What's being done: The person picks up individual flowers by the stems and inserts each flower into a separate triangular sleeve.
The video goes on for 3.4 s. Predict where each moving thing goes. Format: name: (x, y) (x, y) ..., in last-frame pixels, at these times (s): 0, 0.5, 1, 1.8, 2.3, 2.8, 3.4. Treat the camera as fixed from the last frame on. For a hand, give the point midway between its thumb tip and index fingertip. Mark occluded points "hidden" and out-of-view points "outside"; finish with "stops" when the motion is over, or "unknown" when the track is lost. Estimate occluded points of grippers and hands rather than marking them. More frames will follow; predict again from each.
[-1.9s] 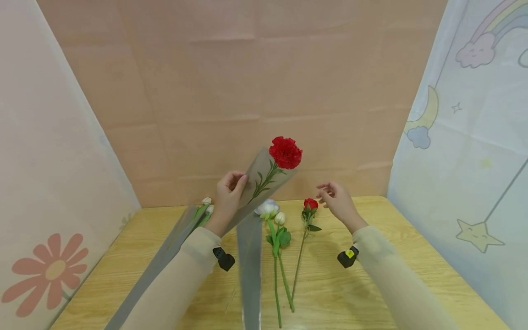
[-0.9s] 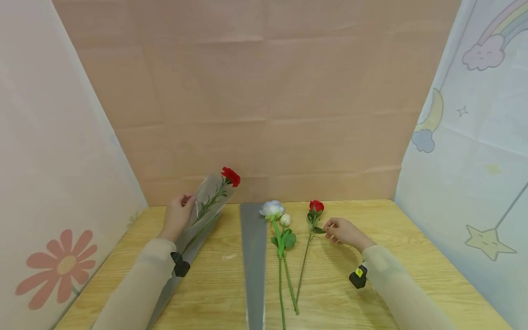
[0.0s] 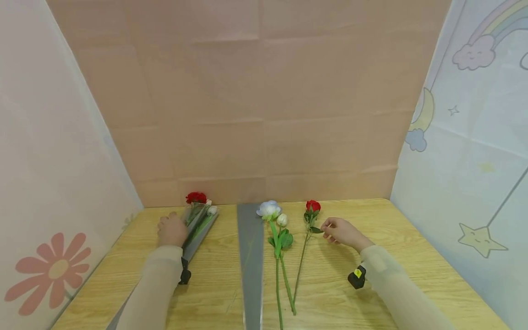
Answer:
gray triangular plastic sleeve: (252, 262) (252, 262) (246, 262) (242, 263) (245, 228) (267, 221) hidden
left hand: (180, 222) (247, 244) (249, 248) (241, 242) (266, 198) (266, 222) unknown
right hand: (327, 232) (326, 232) (325, 231) (324, 231) (293, 221) (316, 198) unknown

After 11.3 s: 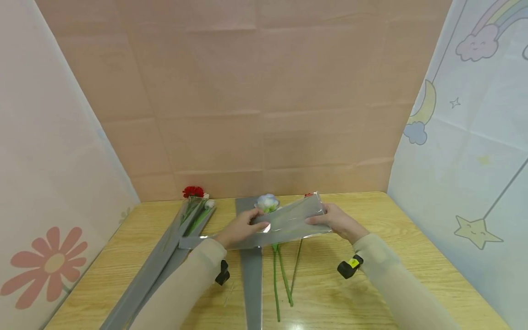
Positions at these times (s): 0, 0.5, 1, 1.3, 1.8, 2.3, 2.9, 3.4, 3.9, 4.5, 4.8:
left hand: (272, 225) (246, 226) (282, 227) (282, 226) (282, 228) (281, 227) (282, 231) (282, 229) (282, 229) (274, 225) (273, 225)
right hand: (311, 217) (311, 221) (308, 220) (309, 221) (305, 220) (302, 219) (302, 219) (305, 221) (305, 222) (318, 209) (311, 240)

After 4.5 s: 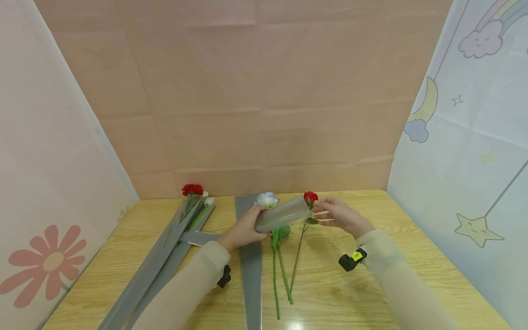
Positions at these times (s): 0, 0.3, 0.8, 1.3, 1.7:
red rose with stem: (302, 234) (302, 234) (303, 233) (321, 191) (383, 150)
right hand: (318, 207) (311, 239) (305, 237) (321, 199) (370, 156)

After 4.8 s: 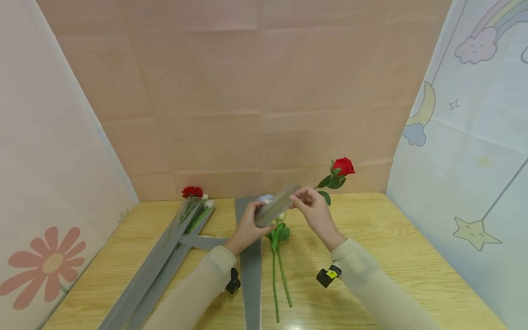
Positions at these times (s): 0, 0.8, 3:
red rose with stem: (312, 191) (299, 173) hidden
left hand: (275, 216) (262, 192) unknown
right hand: (296, 200) (305, 186) unknown

